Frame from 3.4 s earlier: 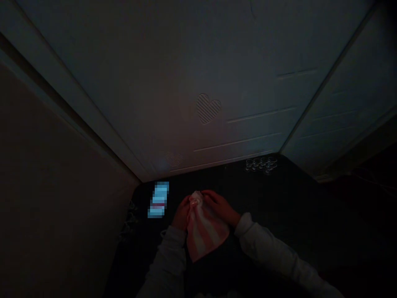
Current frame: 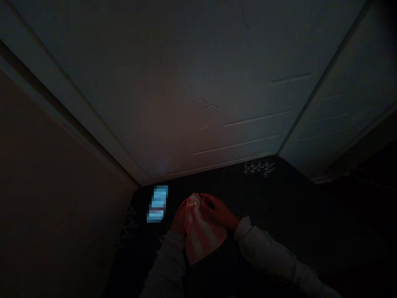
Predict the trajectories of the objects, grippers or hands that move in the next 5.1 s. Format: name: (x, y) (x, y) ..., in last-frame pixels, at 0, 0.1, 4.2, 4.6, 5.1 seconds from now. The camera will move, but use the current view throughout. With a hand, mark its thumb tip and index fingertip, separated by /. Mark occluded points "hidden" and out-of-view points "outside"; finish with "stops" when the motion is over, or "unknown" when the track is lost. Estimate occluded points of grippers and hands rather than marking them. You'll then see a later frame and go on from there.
right hand: (203, 205)/(199, 196) (203, 205)/(199, 197) (203, 204)/(200, 198) (205, 200)/(202, 205) (202, 204)/(201, 203)

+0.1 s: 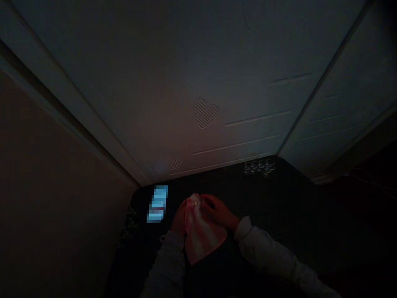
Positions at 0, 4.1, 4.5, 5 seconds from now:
right hand: (203, 205)/(199, 197) (203, 204)/(200, 198) (205, 199)/(202, 205) (202, 204)/(202, 203)

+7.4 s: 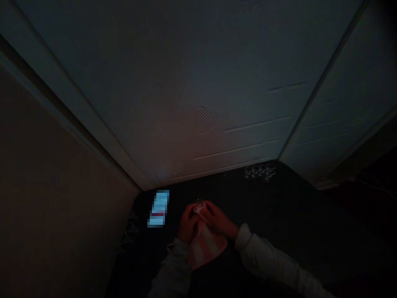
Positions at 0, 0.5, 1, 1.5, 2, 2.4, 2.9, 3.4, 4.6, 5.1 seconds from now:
pink and white striped cloth: (205, 241) (204, 242) (204, 244) (203, 242) (208, 207) (209, 221) stops
left hand: (200, 212)/(199, 205) (195, 208)/(196, 204) (190, 205)/(193, 206) (190, 206)/(193, 204) (197, 208)/(194, 204) (203, 215)/(201, 205) (204, 218)/(200, 206) (200, 211)/(199, 207) stops
right hand: (202, 211)/(199, 208) (200, 217)/(198, 215) (198, 221)/(199, 219) (201, 212)/(199, 216) (220, 193)/(212, 190) (205, 206)/(204, 202) (210, 201)/(207, 204) (206, 205)/(205, 203) stops

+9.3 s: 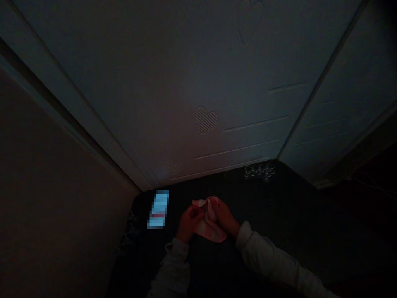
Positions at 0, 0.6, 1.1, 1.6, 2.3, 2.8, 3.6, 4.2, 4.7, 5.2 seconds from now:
right hand: (212, 199)/(207, 204) (206, 207)/(206, 205) (212, 199)/(207, 204) (206, 208)/(206, 205) (210, 202)/(207, 205) (208, 203)/(206, 205) (208, 203)/(206, 206) (206, 207)/(206, 205) (210, 201)/(207, 205) (207, 205)/(207, 206)

